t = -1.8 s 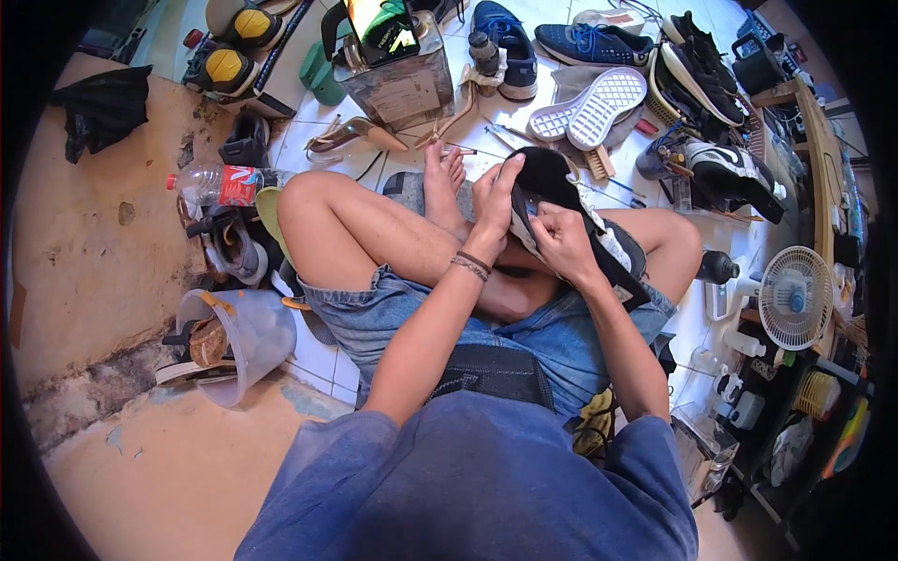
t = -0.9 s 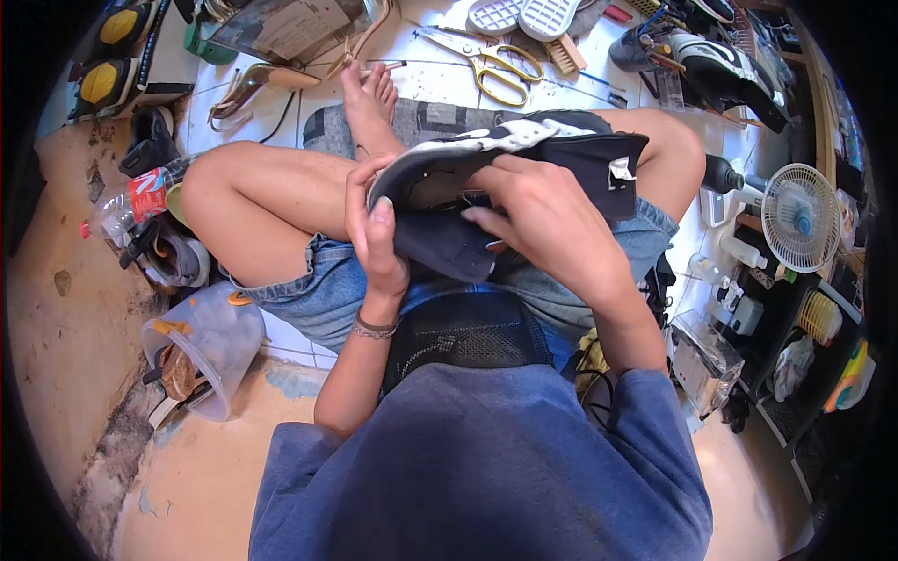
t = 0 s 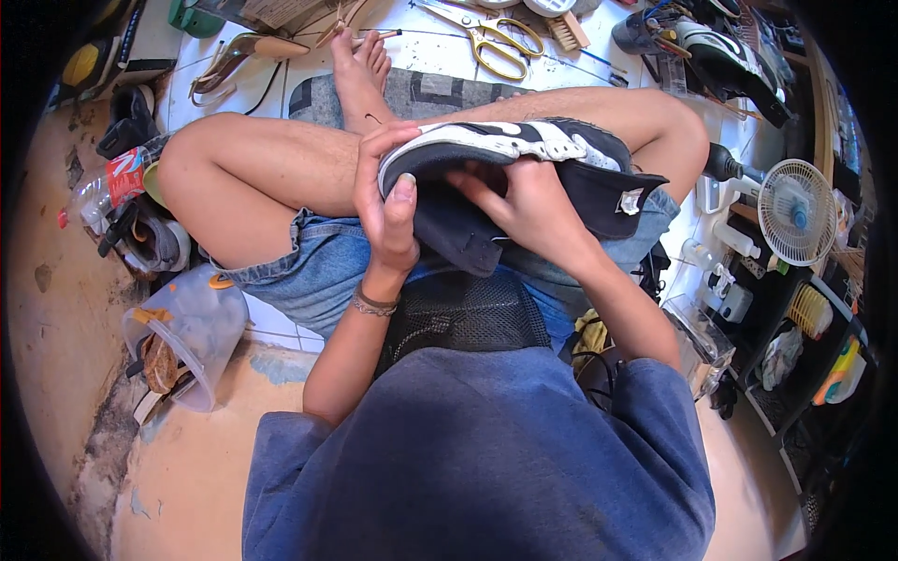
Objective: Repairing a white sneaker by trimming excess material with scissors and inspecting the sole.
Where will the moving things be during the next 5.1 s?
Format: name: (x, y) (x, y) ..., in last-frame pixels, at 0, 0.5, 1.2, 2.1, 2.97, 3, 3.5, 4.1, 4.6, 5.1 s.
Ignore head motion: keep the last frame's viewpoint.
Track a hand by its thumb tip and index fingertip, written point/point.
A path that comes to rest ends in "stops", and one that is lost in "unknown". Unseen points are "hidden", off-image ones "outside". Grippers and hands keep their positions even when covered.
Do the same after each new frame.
left hand: (409, 182)/(412, 132) (414, 183)/(415, 131) (399, 170)/(411, 124) (419, 167)/(424, 131) (439, 165)/(434, 131) (439, 165)/(434, 131) (424, 159)/(433, 128) (422, 160)/(429, 126) (426, 159)/(430, 128) (430, 150)/(432, 124)
right hand: (462, 179)/(472, 174) (469, 186)/(466, 175) (620, 62)/(621, 63) (478, 191)/(477, 181) (467, 177)/(462, 170) (469, 174)/(463, 167) (499, 193)/(501, 163) (466, 180)/(467, 168) (459, 168)/(457, 171) (465, 183)/(472, 185)

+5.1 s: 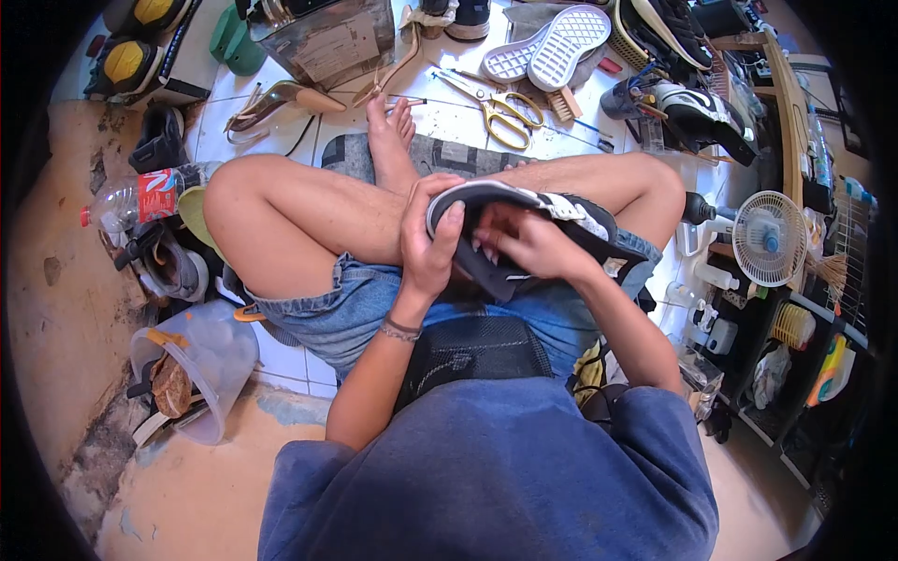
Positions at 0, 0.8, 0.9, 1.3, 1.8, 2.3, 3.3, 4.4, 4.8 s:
black and white high-top sneaker: (522, 227) (516, 244) (516, 240) (546, 257) (443, 418) (421, 388) (431, 402) (437, 410) (437, 416)
gold-handled scissors: (491, 104) (485, 103) (487, 105) (539, 87) (647, 261) (507, 301) (542, 298) (524, 319) (539, 310)
left hand: (459, 210)/(458, 188) (417, 205)/(421, 176) (443, 241)/(415, 185) (510, 330)/(505, 168) (363, 494)/(440, 289) (335, 432)/(387, 271) (333, 476)/(410, 285) (336, 466)/(418, 297) (331, 480)/(423, 297)
right hand: (484, 240)/(489, 241) (503, 125)/(507, 103) (504, 122)/(509, 103) (510, 91)/(519, 96) (611, 327)/(606, 207) (487, 387)/(507, 294) (512, 374)/(542, 288) (509, 405)/(540, 294) (518, 403)/(553, 297)

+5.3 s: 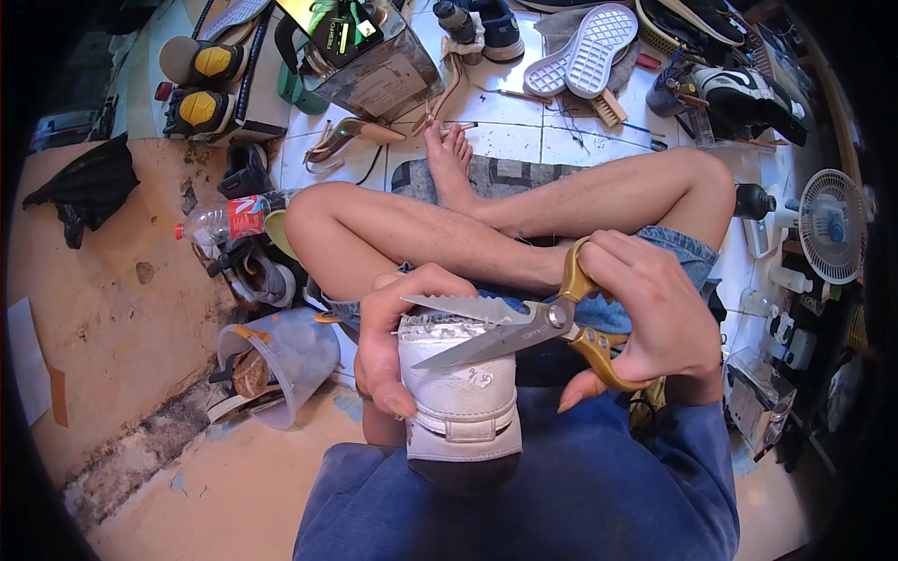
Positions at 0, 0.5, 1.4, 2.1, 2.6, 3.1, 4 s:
black and white high-top sneaker: (460, 396) (460, 397) (488, 385) (485, 382) (495, 379) (489, 378) (486, 371)
gold-handled scissors: (557, 318) (592, 284) (613, 282) (604, 291) (598, 310) (582, 302) (591, 300)
left hand: (387, 420)/(469, 313) (379, 421)/(462, 298) (478, 412)/(500, 303) (474, 428)/(492, 309) (480, 434)/(494, 296) (464, 438)/(484, 283) (431, 412)/(449, 267)
right hand: (562, 406)/(602, 286) (577, 376)/(612, 280) (607, 383)/(647, 260) (600, 353)/(639, 266) (624, 346)/(663, 270) (583, 352)/(615, 261) (586, 336)/(625, 267)

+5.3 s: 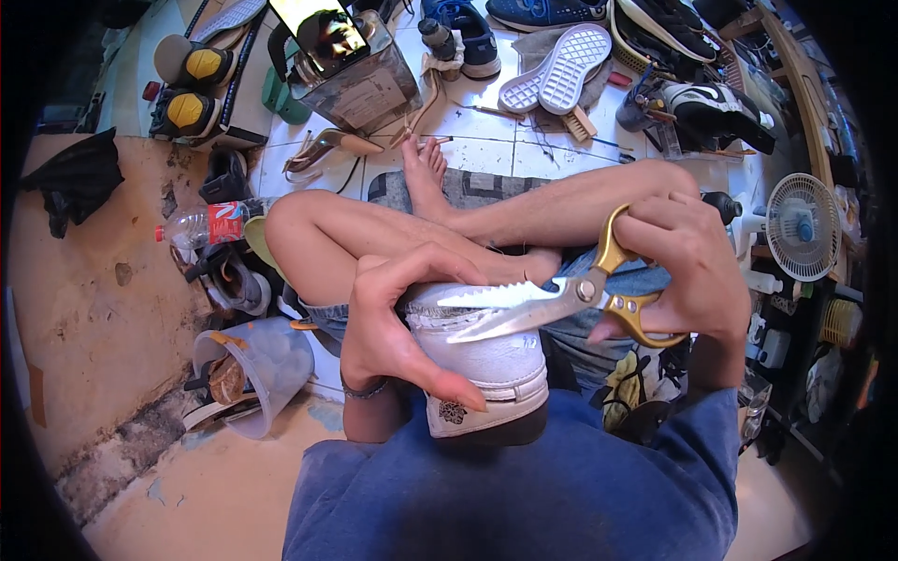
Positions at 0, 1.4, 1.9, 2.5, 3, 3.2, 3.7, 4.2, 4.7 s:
black and white high-top sneaker: (481, 362) (455, 369) (369, 324) (434, 350) (440, 357) (438, 357) (374, 318) (407, 269) (406, 275)
gold-handled scissors: (586, 290) (582, 268) (506, 142) (514, 143) stops
left hand: (480, 401)/(473, 288) (444, 419)/(453, 292) (273, 356)/(356, 233) (368, 398)/(429, 262) (410, 411)/(430, 274) (405, 415)/(427, 279) (287, 308)/(368, 225) (314, 248)/(401, 210) (318, 251)/(407, 207)
right hand: (597, 330)/(624, 256) (586, 283)/(614, 229) (510, 162)/(521, 140) (491, 264)/(476, 240) (486, 301)/(484, 281) (485, 303)/(487, 287) (514, 315)/(511, 308) (553, 167)/(553, 142) (494, 166)/(505, 145)

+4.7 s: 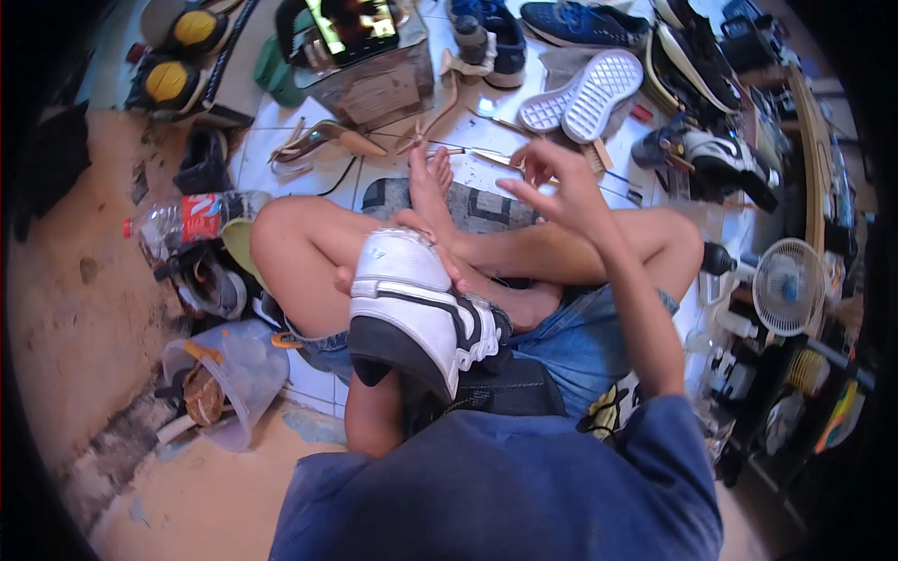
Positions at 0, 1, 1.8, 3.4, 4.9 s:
black and white high-top sneaker: (415, 316) (422, 326) (421, 324) (463, 359) (466, 375)
gold-handled scissors: (514, 164) (514, 164) (514, 164) (525, 328) (529, 326)
left hand: (316, 280)/(421, 237) (334, 292)/(428, 258) (336, 303)/(432, 263) (404, 367)/(473, 292) (408, 387)/(479, 313)
right hand: (512, 195)/(525, 172) (476, 227)/(490, 182) (504, 219)/(519, 258) (505, 375)/(531, 327) (514, 374)/(551, 326)

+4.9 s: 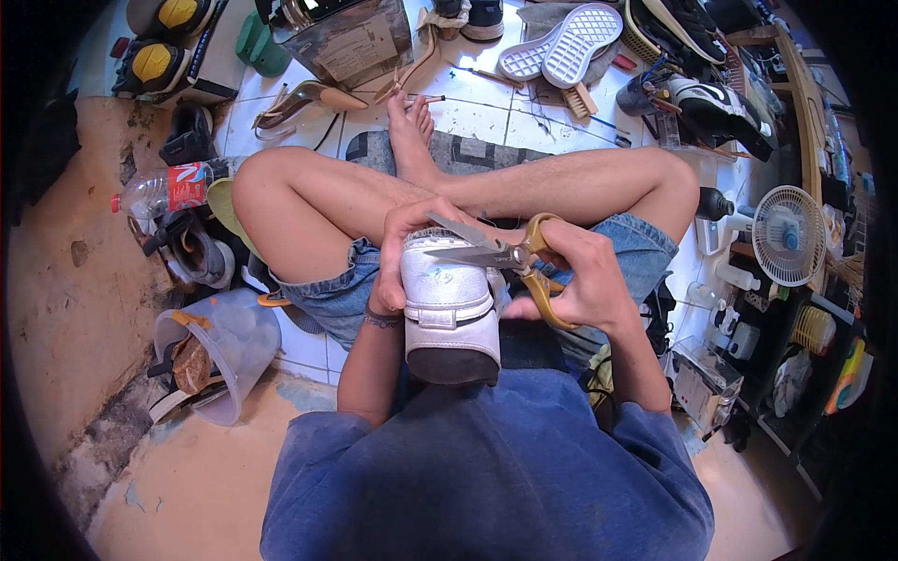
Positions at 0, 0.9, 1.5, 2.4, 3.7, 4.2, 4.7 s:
black and white high-top sneaker: (450, 304) (431, 296) (429, 301) (429, 311) (467, 346) (474, 346) (506, 344)
gold-handled scissors: (518, 258) (496, 260) (498, 254) (497, 259) (557, 301) (571, 305) (597, 296)
left hand: (386, 316)/(462, 240) (333, 315)/(424, 232) (356, 317)/(436, 230) (347, 322)/(432, 240) (434, 377)/(481, 281) (455, 382)/(490, 286) (512, 377)/(515, 285)
right hand: (505, 310)/(542, 258) (487, 296)/(506, 258) (489, 285)/(516, 254) (483, 319)/(524, 255) (570, 371)/(612, 267) (601, 358)/(644, 281) (617, 357)/(661, 274)

